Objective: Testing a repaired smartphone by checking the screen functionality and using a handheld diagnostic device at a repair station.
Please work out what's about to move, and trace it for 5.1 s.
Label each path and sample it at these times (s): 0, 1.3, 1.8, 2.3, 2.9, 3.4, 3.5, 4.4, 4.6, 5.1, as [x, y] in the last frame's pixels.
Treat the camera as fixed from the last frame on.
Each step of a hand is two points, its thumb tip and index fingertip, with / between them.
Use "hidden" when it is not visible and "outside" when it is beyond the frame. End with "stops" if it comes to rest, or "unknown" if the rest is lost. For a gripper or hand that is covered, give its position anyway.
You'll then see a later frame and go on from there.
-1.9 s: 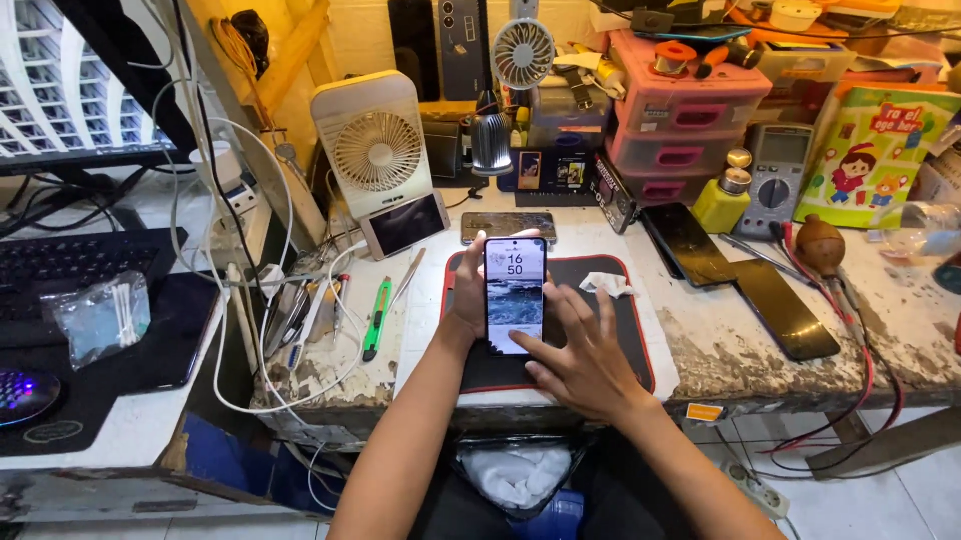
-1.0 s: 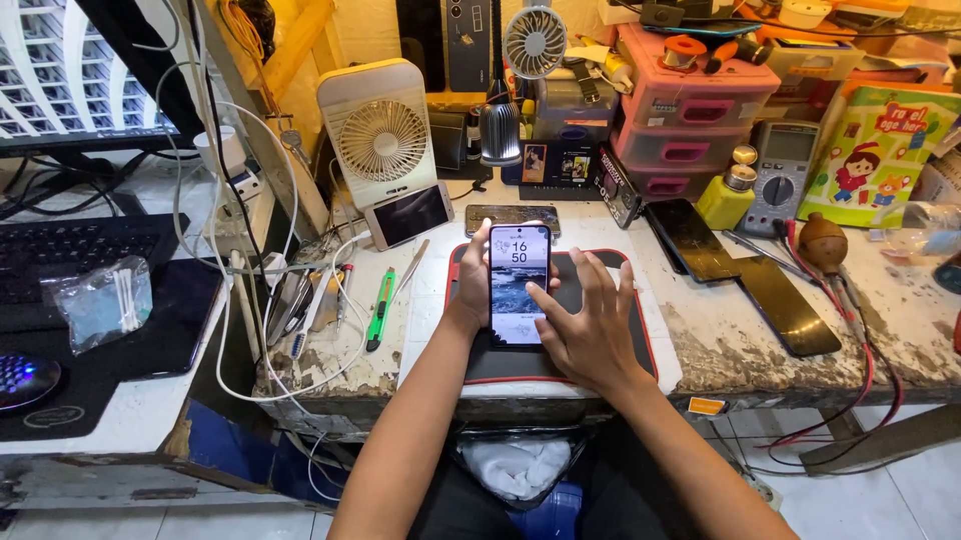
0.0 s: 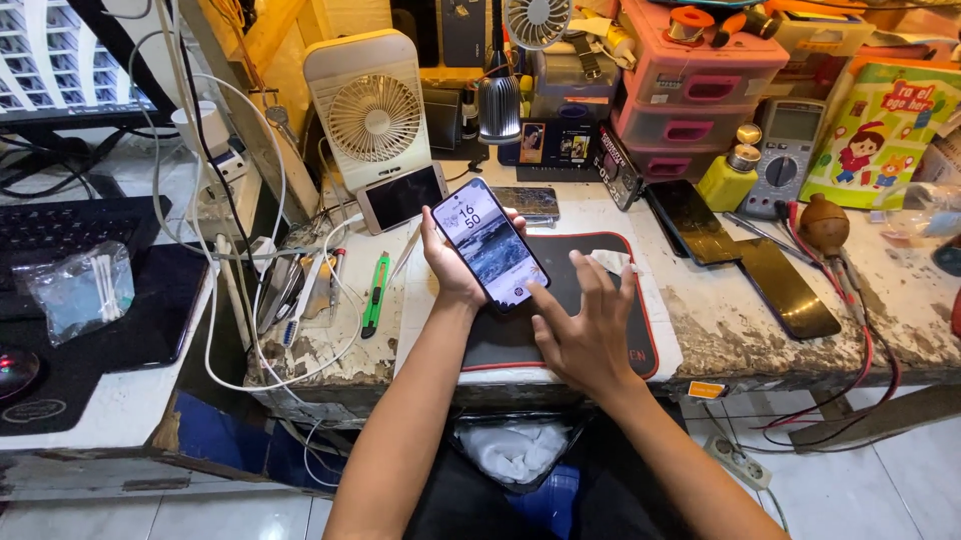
smartphone with lit screen: [491, 245] [508, 253] [514, 266] [507, 260] [503, 258] [495, 245] [491, 243] stops
left hand: [427, 204]/[488, 197] [456, 205]/[517, 198] [468, 201]/[525, 208] [463, 191]/[505, 188] [455, 204]/[503, 201] [429, 196]/[503, 196] [419, 194]/[498, 194] [419, 196]/[488, 191] stops
right hand: [537, 318]/[530, 283] [512, 287]/[505, 253] [509, 258]/[506, 225] [487, 236]/[474, 208] [485, 254]/[469, 229] [500, 302]/[488, 277] [512, 317]/[499, 294] [516, 328]/[500, 300] [507, 305]/[491, 283] [510, 318]/[487, 296]

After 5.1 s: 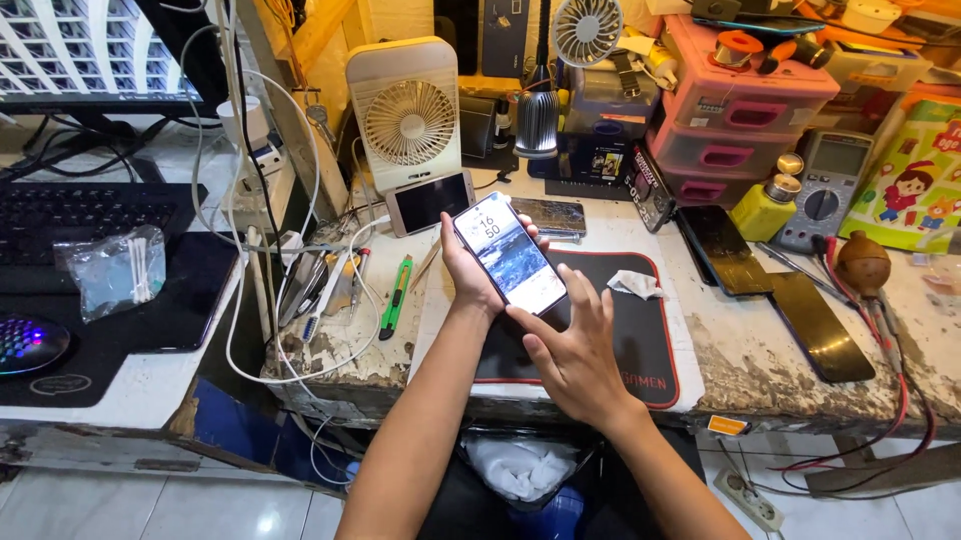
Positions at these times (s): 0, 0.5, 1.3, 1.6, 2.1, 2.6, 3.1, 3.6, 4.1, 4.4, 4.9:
left hand: [445, 208]/[514, 208] [446, 210]/[511, 207] [450, 207]/[520, 202] [452, 206]/[522, 198] [457, 209]/[533, 205] [462, 208]/[536, 205] [455, 208]/[524, 202] [457, 207]/[524, 205] [460, 208]/[525, 205] stops
right hand: [531, 337]/[509, 312] [564, 341]/[549, 311] [567, 342]/[566, 299] [563, 343]/[570, 300] [563, 340]/[571, 303] [561, 342]/[566, 303] [538, 358]/[525, 325] [543, 352]/[538, 315] [542, 361]/[530, 326] [535, 348]/[521, 311] [524, 337]/[511, 301]

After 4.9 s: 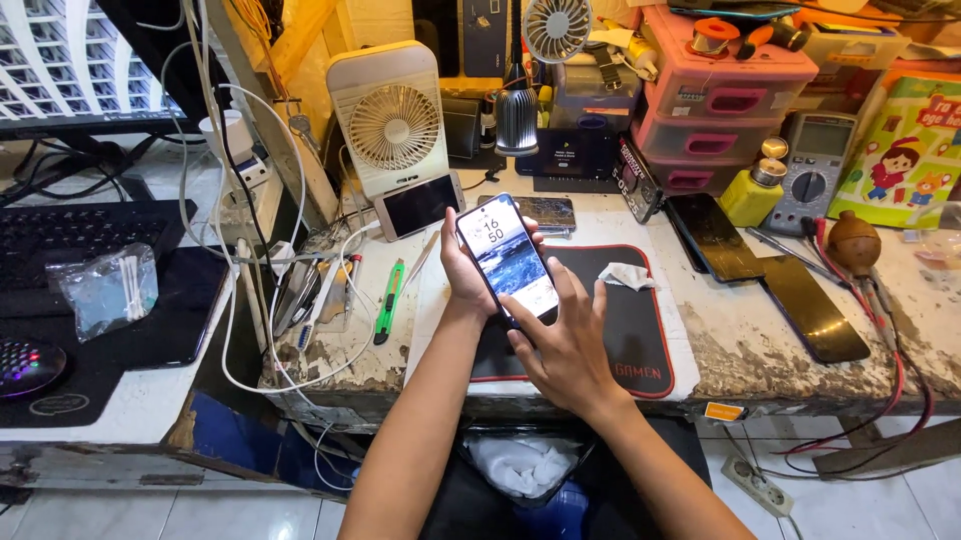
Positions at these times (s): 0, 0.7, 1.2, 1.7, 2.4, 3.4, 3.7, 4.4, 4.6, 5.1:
right hand: [516, 333]/[501, 299] [528, 355]/[514, 321] [542, 339]/[541, 304] [548, 333]/[559, 293] [536, 276]/[530, 244] [506, 245]/[503, 213] [499, 252]/[493, 219] stops

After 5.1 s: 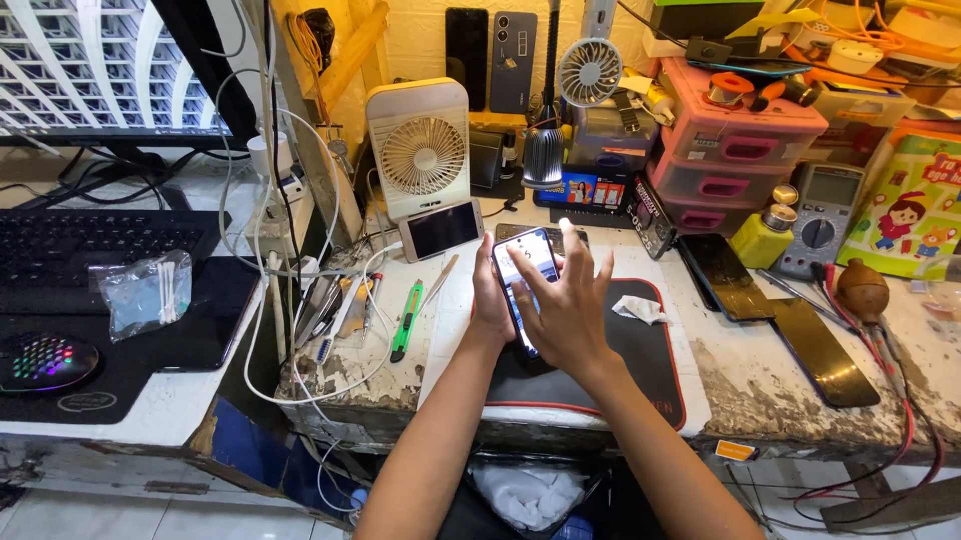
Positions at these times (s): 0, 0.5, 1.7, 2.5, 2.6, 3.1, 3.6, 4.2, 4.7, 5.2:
smartphone with lit screen: [532, 293] [529, 287] [522, 286] [521, 280] [520, 279] [521, 274] [522, 276] [518, 276] [528, 282] [531, 284]
left hand: [485, 237]/[532, 236] [484, 238]/[528, 239] [467, 245]/[526, 239] [465, 234]/[518, 227] [460, 230]/[518, 225] [458, 231]/[526, 233] [462, 232]/[529, 230] [460, 231]/[528, 230] [475, 229]/[532, 237] [481, 231]/[545, 243]
right hand: [518, 282]/[508, 250] [510, 305]/[500, 272] [558, 320]/[552, 304] [563, 316]/[548, 300] [562, 318]/[546, 301] [565, 316]/[555, 294] [574, 312]/[567, 297] [557, 287]/[556, 297] [572, 318]/[557, 309] [568, 308]/[564, 339]

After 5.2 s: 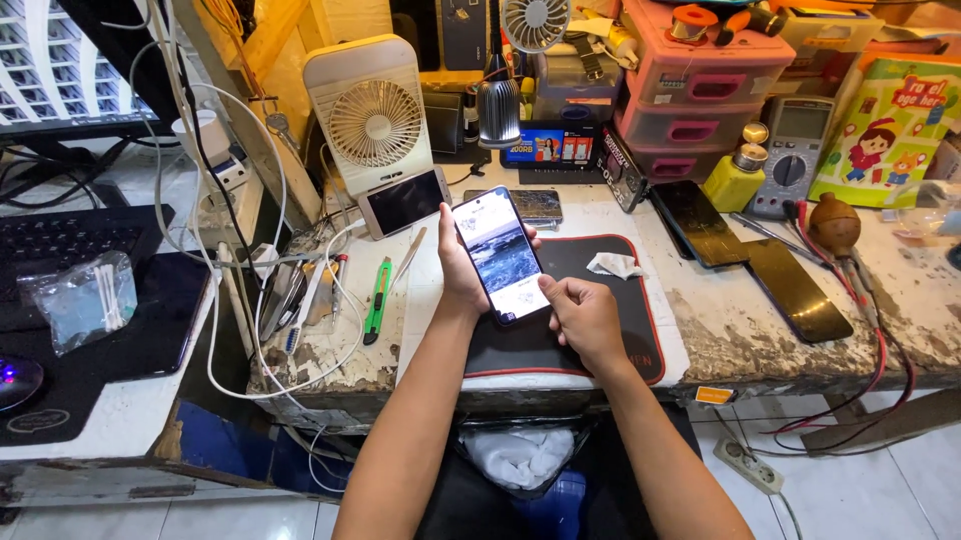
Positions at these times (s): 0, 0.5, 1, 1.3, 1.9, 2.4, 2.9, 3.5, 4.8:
smartphone with lit screen: [502, 255] [502, 255] [513, 265] [515, 270] [516, 270] [512, 266] [502, 225] [506, 231] [477, 211]
left hand: [444, 203]/[513, 210] [446, 201]/[509, 211] [460, 204]/[520, 211] [471, 200]/[537, 211] [464, 208]/[530, 211] [461, 207]/[519, 210] [470, 162]/[530, 181] [464, 173]/[519, 174] [421, 162]/[493, 162]
right hand: [543, 275]/[541, 307] [550, 284]/[534, 293] [536, 243]/[549, 246] [531, 214]/[529, 205] [495, 199]/[513, 207] [520, 188]/[509, 206] [527, 157]/[501, 164] [513, 190]/[510, 157] [494, 259]/[490, 203]

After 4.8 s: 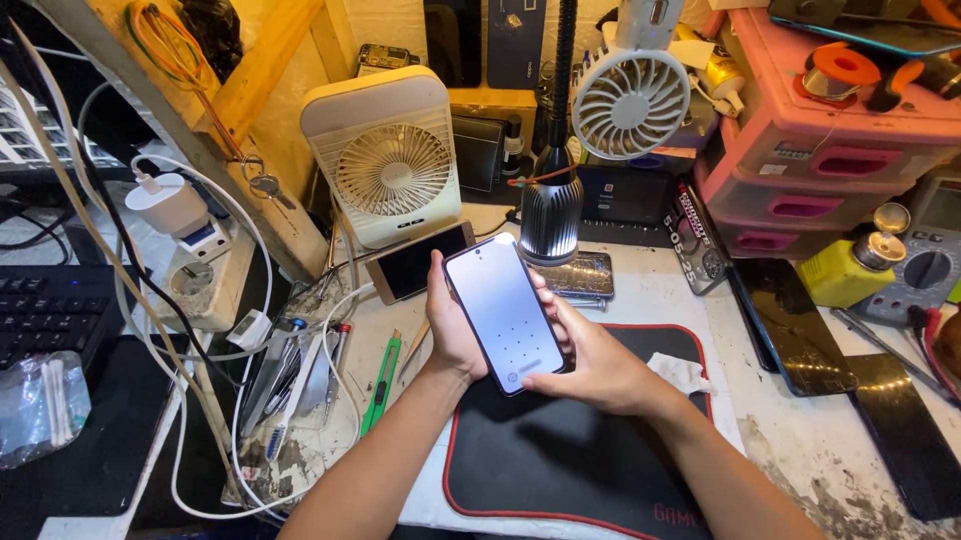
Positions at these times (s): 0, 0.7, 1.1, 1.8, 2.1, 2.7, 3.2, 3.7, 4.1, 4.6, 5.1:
smartphone with lit screen: [505, 314] [502, 314] [512, 328] [520, 328] [515, 321] [525, 333] [504, 315] [505, 318] [515, 325] [543, 295] [551, 293]
left hand: [438, 250]/[532, 262] [440, 245]/[528, 257] [452, 250]/[531, 253] [462, 255]/[551, 265] [446, 251]/[527, 251] [474, 257]/[546, 260] [442, 249]/[507, 254] [442, 250]/[508, 257] [457, 249]/[543, 262] [501, 253]/[547, 239] [542, 311]/[549, 267]
right hand: [521, 375]/[523, 287] [542, 377]/[524, 294] [546, 344]/[546, 266] [546, 365]/[556, 260] [535, 392]/[543, 268] [555, 321]/[582, 244] [536, 360]/[529, 275] [532, 360]/[530, 273] [524, 372]/[519, 289] [548, 355]/[541, 273] [550, 319]/[542, 287]

